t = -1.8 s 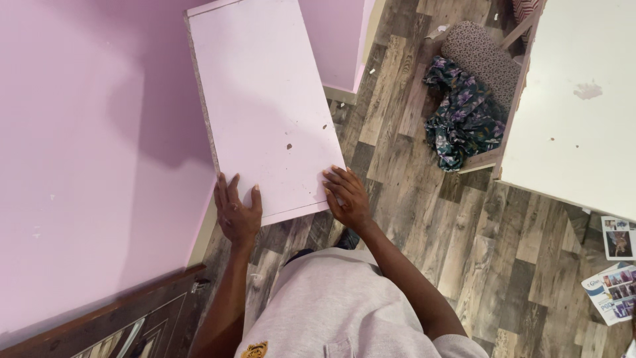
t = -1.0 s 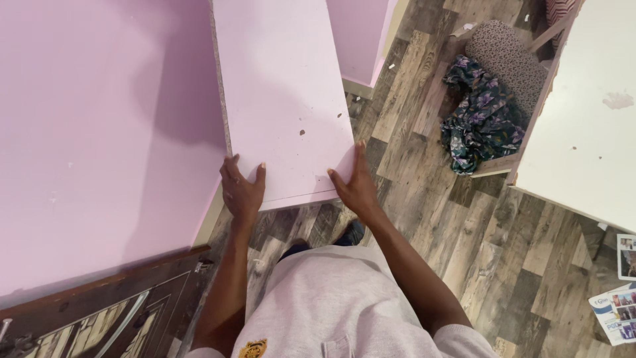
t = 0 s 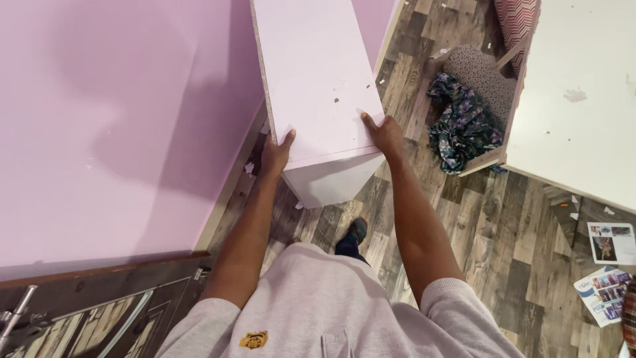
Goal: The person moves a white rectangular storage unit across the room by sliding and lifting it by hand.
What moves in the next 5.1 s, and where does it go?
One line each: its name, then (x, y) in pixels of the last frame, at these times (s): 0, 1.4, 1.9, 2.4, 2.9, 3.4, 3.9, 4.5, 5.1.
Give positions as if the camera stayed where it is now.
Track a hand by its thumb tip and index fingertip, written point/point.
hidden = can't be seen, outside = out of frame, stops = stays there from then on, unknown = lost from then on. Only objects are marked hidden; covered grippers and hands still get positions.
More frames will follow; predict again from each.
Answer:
white rectangular storage unit: (316, 65) (357, 86) (361, 82) (352, 88) (352, 86) (355, 86) (350, 45) (329, 40) (321, 53)
left hand: (295, 132)/(282, 130) (308, 133)/(295, 126) (307, 136)/(295, 127) (303, 138)/(289, 132) (296, 149)/(294, 136) (295, 143)/(285, 125) (284, 99)/(278, 82) (256, 77)/(255, 67) (245, 90)/(245, 82)
right hand: (362, 116)/(380, 127) (381, 149)/(396, 158) (382, 147)/(407, 135) (382, 149)/(402, 143) (394, 165)/(405, 161) (404, 178)/(397, 191) (394, 138)/(385, 148) (353, 135)/(345, 153) (336, 150)/(328, 167)

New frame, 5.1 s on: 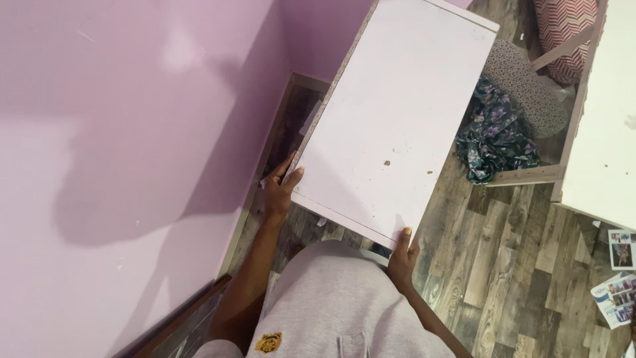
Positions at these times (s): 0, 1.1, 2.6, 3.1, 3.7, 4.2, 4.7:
white rectangular storage unit: (392, 119) (382, 136) (384, 136) (366, 170) (348, 175) (344, 156) (347, 135)
left hand: (302, 170)/(297, 154) (290, 183)/(286, 171) (299, 153)/(287, 160) (282, 183)/(277, 189) (272, 197)/(271, 203) (273, 188)/(270, 198) (272, 186)/(270, 194)
right hand: (407, 230)/(396, 246) (392, 239)/(389, 233) (383, 221)/(388, 215) (373, 246)/(376, 240) (372, 247)/(377, 237) (375, 228)/(381, 221) (377, 218)/(383, 211)

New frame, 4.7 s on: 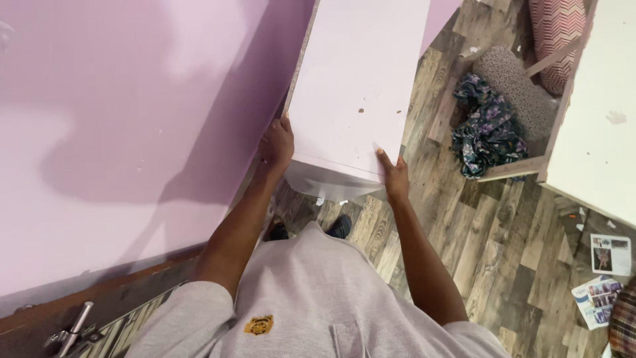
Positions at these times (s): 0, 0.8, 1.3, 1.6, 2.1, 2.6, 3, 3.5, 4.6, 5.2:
white rectangular storage unit: (358, 72) (356, 72) (338, 62) (325, 48) (327, 55) (329, 53) (324, 55) (314, 58) (308, 51) (312, 51)
left hand: (285, 116)/(281, 128) (298, 147)/(296, 151) (265, 118)/(259, 124) (247, 101)/(243, 101) (254, 106)/(217, 108) (265, 80)/(243, 78) (260, 78)/(244, 76) (252, 83)/(236, 82) (260, 129)/(266, 145) (264, 132)/(267, 134)
right hand: (378, 151)/(384, 153) (393, 169)/(382, 169) (352, 162)/(347, 163) (331, 154)/(326, 160) (330, 157)/(333, 170) (325, 134)/(331, 146) (315, 135)/(326, 142) (311, 137)/(320, 148) (316, 158)/(331, 173) (302, 141)/(288, 148)

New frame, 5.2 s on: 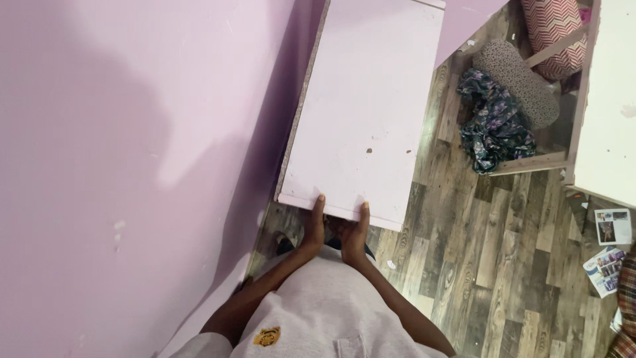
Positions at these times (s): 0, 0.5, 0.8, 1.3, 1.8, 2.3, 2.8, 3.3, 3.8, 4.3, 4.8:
white rectangular storage unit: (362, 105) (364, 102) (362, 100) (361, 102) (362, 102) (363, 107) (361, 114) (370, 106) (372, 110) (373, 101) (377, 102)
left hand: (322, 198)/(316, 191) (325, 199)/(313, 190) (321, 195)/(309, 188) (318, 194)/(283, 194) (296, 189)/(271, 182) (292, 189)/(274, 181) (334, 194)/(289, 191) (403, 191)/(369, 166) (408, 176)/(404, 146) (424, 130)/(408, 108) (401, 133)/(404, 95)
right hand: (367, 206)/(340, 204) (372, 204)/(352, 199) (369, 202)/(345, 196) (365, 205)/(356, 207) (380, 209)/(387, 208) (377, 212)/(379, 210) (376, 229)/(372, 220) (389, 233)/(379, 221) (423, 136)/(406, 142) (430, 15)/(409, 31) (418, 24)/(403, 30)

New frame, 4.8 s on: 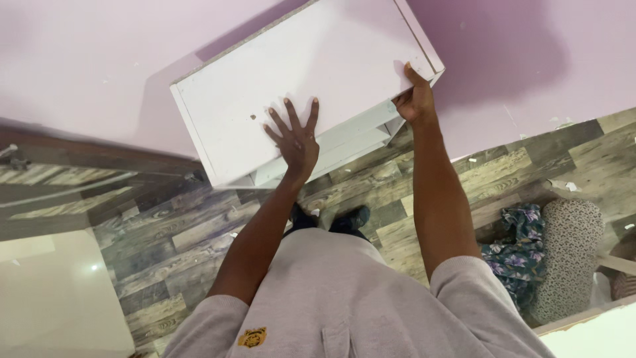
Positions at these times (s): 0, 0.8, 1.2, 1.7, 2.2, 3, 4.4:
white rectangular storage unit: (303, 89) (338, 136) (340, 173) (342, 174) (344, 177) (329, 172) (324, 174)
left hand: (298, 130)/(315, 99) (312, 173)/(341, 164) (297, 208)/(328, 205) (309, 235)/(315, 202) (270, 177)/(257, 144) (232, 166)/(240, 155) (218, 160)/(235, 152)
right hand: (408, 66)/(404, 65) (442, 172)/(435, 166) (423, 249)/(423, 237) (422, 262)/(419, 244) (301, 213)/(298, 207) (248, 188)/(248, 179) (255, 197)/(267, 187)

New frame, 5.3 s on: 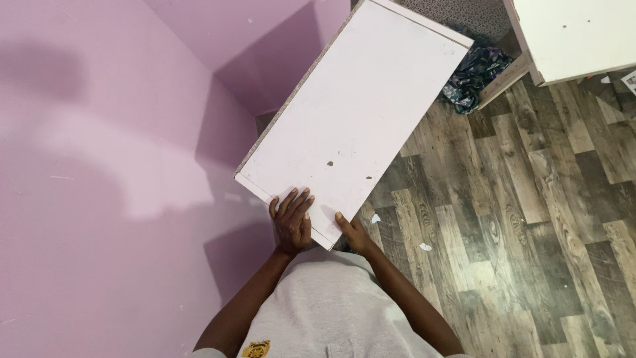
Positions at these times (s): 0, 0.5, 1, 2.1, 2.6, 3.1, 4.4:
white rectangular storage unit: (350, 119) (354, 119) (350, 121) (342, 126) (346, 120) (352, 108) (331, 86)
left hand: (306, 211)/(312, 198) (308, 211)/(312, 199) (300, 188)/(299, 185) (288, 170)/(286, 168) (238, 157)/(240, 153) (248, 147)/(253, 150) (226, 83)/(224, 86)
right hand: (338, 213)/(340, 211) (338, 216)/(333, 215) (348, 216)/(350, 212) (352, 219)/(347, 213) (350, 224)/(345, 217) (337, 214)/(343, 212) (283, 166)/(304, 172)

